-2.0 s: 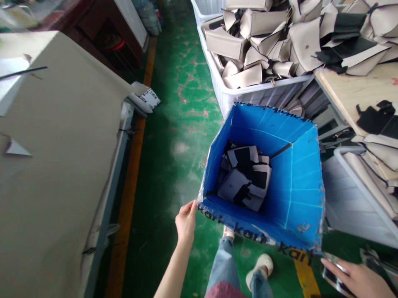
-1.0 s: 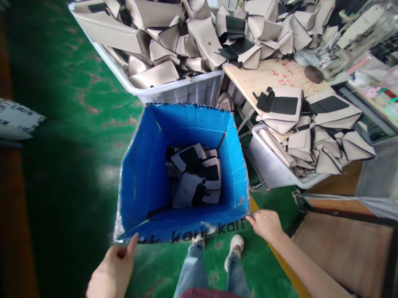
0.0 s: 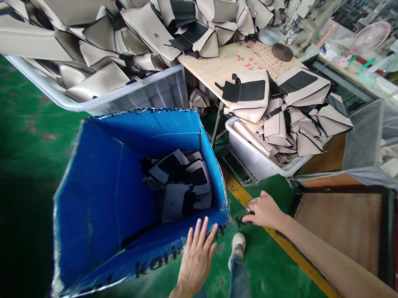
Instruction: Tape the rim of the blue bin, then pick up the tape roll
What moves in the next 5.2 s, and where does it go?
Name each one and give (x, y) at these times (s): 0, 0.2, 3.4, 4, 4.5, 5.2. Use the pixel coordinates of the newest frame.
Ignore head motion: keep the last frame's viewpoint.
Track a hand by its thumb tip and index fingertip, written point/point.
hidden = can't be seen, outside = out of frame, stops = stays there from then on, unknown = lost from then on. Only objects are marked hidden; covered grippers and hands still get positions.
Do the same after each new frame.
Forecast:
roll of dark tape: (252, 209) (248, 211) (293, 208) hidden hidden hidden
left hand: (213, 244)/(218, 227) (222, 233)/(229, 217) (254, 199)/(250, 200) (248, 220)/(252, 209) (224, 235)/(221, 227) (218, 228)/(219, 229)
right hand: (243, 219)/(253, 214) (237, 215)/(248, 212) (296, 212)/(290, 216) unknown

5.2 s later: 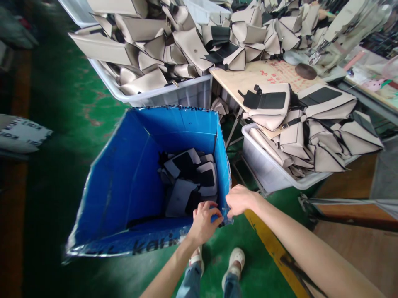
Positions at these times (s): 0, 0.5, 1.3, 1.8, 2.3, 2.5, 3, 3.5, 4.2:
pink thread snips: hidden (230, 237) (181, 269) (150, 264) (107, 287) (88, 296) outside outside (137, 295)
left hand: (222, 217)/(222, 219) (216, 223)/(215, 214) (145, 274)/(160, 255) outside/(94, 271) outside/(39, 295) (21, 297)/(37, 292) (36, 277)/(53, 268) (50, 274)/(64, 270) (45, 287)/(63, 282)
right hand: (230, 217)/(234, 208) (233, 232)/(228, 226) (188, 254)/(180, 248) (146, 271)/(152, 256) (42, 282)/(75, 269) (36, 286)/(74, 268) (71, 294)/(63, 281) (89, 292)/(93, 283) (151, 273)/(147, 269)

